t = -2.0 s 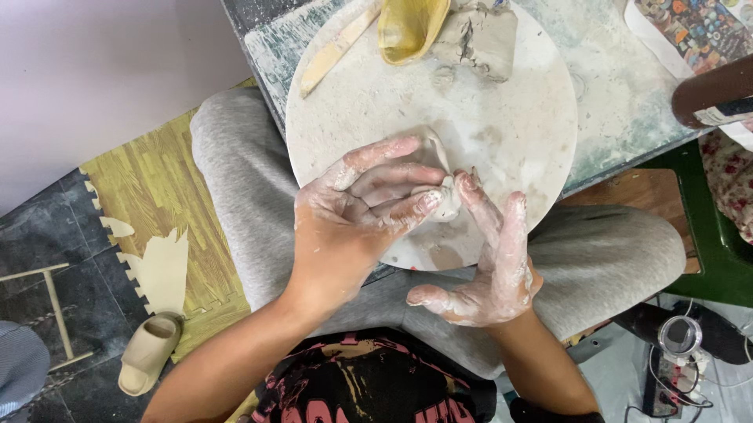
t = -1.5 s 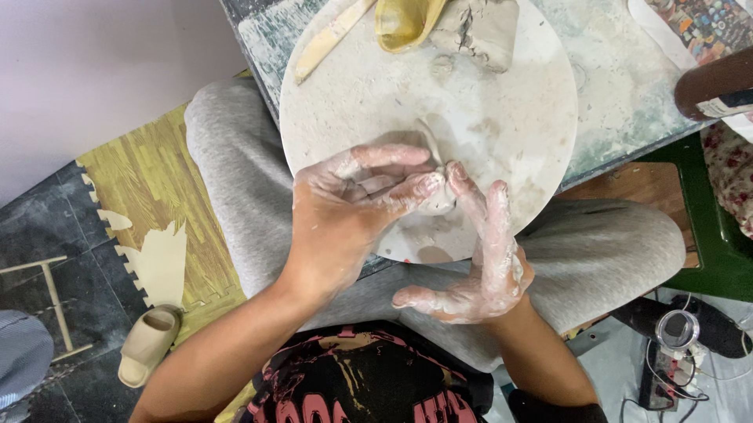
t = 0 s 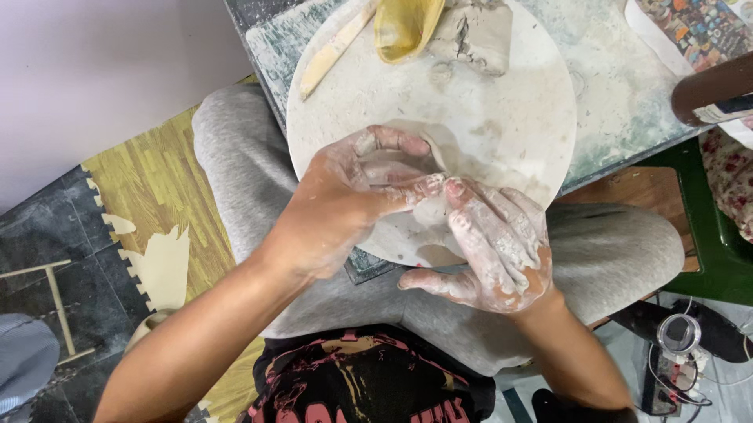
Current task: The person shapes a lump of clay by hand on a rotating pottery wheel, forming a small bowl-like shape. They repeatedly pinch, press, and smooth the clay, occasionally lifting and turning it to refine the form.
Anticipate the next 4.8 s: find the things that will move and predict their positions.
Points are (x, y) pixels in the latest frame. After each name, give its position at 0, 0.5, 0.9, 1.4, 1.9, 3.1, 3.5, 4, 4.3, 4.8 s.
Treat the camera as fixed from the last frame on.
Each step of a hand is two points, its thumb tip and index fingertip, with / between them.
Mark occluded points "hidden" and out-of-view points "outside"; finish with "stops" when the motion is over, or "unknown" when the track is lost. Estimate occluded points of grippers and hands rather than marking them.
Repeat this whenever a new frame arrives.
small grey clay bowl piece: (428, 188) (435, 184) (429, 176) (428, 175) (432, 175) (434, 179) (433, 180) (438, 179) stops
left hand: (422, 197)/(426, 157) (422, 196)/(424, 154) (415, 198)/(418, 156) (419, 198)/(419, 156) (416, 199)/(418, 154) (409, 206)/(410, 172) (413, 209)/(411, 168) (417, 205)/(413, 170) (414, 208)/(412, 169) (397, 210)/(400, 184)
right hand: (399, 282)/(460, 211) (418, 297)/(456, 239) (420, 318)/(436, 252) (434, 313)/(426, 258) (443, 316)/(435, 264) (433, 337)/(462, 249) (446, 324)/(462, 204) (442, 339)/(481, 247) (444, 327)/(483, 221) (435, 341)/(482, 229)

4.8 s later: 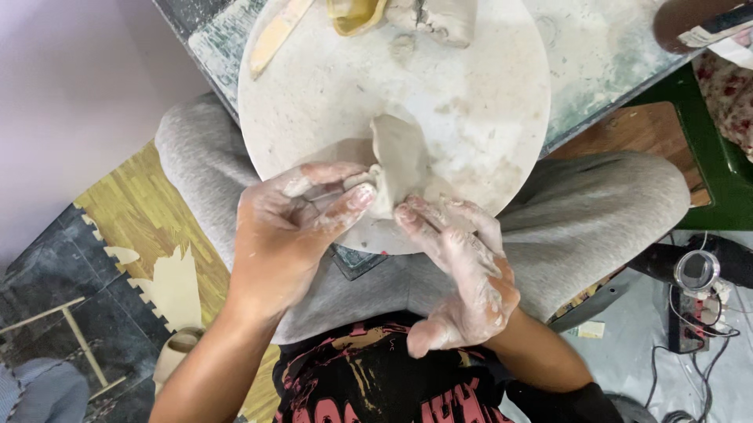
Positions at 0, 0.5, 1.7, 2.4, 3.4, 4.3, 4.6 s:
small grey clay bowl piece: (398, 165) (399, 173) (386, 195) (388, 212) (394, 203) (384, 207) (390, 188)
left hand: (364, 207)/(364, 179) (364, 245)/(357, 220) (376, 223)/(389, 136) (368, 234)/(385, 189) (358, 258)/(384, 226) (409, 237)/(385, 215) (395, 220)/(359, 189)
right hand: (417, 339)/(450, 218) (414, 389)/(492, 246) (439, 343)/(455, 241) (409, 307)/(400, 254) (372, 413)/(381, 257) (456, 374)/(451, 215) (438, 339)/(447, 194)

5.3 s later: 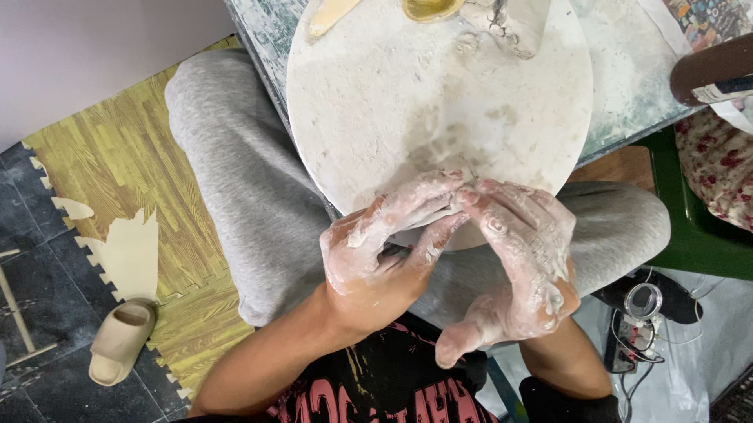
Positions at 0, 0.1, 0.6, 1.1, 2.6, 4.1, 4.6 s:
small grey clay bowl piece: (453, 200) (459, 192) (454, 189) (452, 186) (447, 183) (454, 192) (453, 196)
left hand: (447, 220)/(436, 179) (447, 218)/(436, 177) (432, 222)/(415, 167) (435, 221)/(414, 176) (426, 217)/(404, 135) (428, 223)/(409, 148) (416, 241)/(364, 124)
right hand: (434, 361)/(479, 204) (439, 382)/(457, 214) (436, 394)/(458, 231) (446, 406)/(491, 248) (407, 346)/(457, 200) (471, 376)/(547, 205) (441, 276)/(532, 168)

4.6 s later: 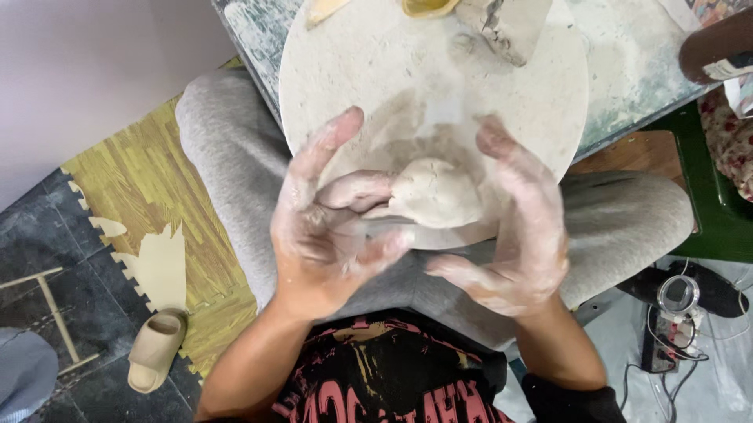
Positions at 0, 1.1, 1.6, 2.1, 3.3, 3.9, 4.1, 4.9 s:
small grey clay bowl piece: (435, 193) (444, 218) (414, 178) (420, 188) (412, 160) (426, 162) stops
left hand: (401, 239)/(343, 127) (414, 244)/(389, 160) (390, 212)/(397, 183) (397, 231)/(405, 187) (361, 187)/(379, 158) (371, 148)/(401, 137) (368, 151)/(416, 125) (411, 243)/(386, 142)
right hand: (429, 272)/(507, 160) (453, 223)/(476, 153) (443, 213)/(438, 171) (439, 218)/(436, 176) (489, 200)/(457, 175) (474, 172)/(450, 134) (482, 186)/(458, 143) (465, 232)/(463, 172)

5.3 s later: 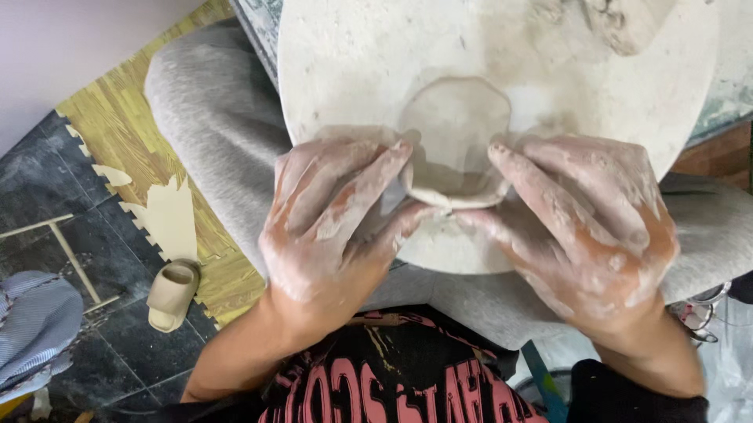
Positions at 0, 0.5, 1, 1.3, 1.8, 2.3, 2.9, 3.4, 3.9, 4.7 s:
small grey clay bowl piece: (455, 143) (454, 129) (454, 130) (450, 136) (458, 131) (456, 125) (449, 155) (466, 152) (463, 132) (466, 125)
left hand: (434, 215)/(396, 148) (439, 188)/(410, 140) (428, 191)/(412, 135) (419, 188)/(420, 157) (402, 198)/(436, 176) (438, 194)/(470, 166) (418, 210)/(423, 103) (391, 267)/(382, 144) (417, 210)/(382, 41) (422, 198)/(388, 33)
right hand: (463, 207)/(487, 156) (456, 191)/(507, 142) (464, 200)/(501, 146) (495, 184)/(515, 152) (466, 204)/(484, 182) (452, 201)/(476, 153) (463, 142)/(479, 53) (491, 132)/(477, 56) (549, 93)/(486, 76) (569, 104)/(493, 78)

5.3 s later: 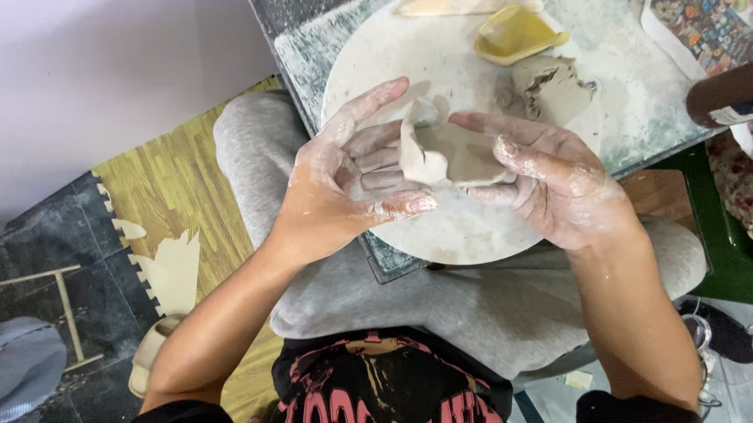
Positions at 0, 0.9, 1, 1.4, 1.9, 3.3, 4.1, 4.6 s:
small grey clay bowl piece: (449, 150) (439, 163) (438, 167) (452, 174) (444, 157) (331, 56) (425, 143) (438, 167)
left hand: (424, 213)/(401, 88) (425, 218)/(408, 117) (426, 224)/(418, 139) (403, 189)/(425, 139) (395, 181)/(412, 135) (297, 90)/(309, 50) (393, 201)/(393, 130) (373, 173)/(422, 132)
right hand: (503, 154)/(462, 124) (488, 170)/(463, 125) (496, 180)/(476, 121) (437, 226)/(458, 193) (435, 209)/(447, 187) unknown

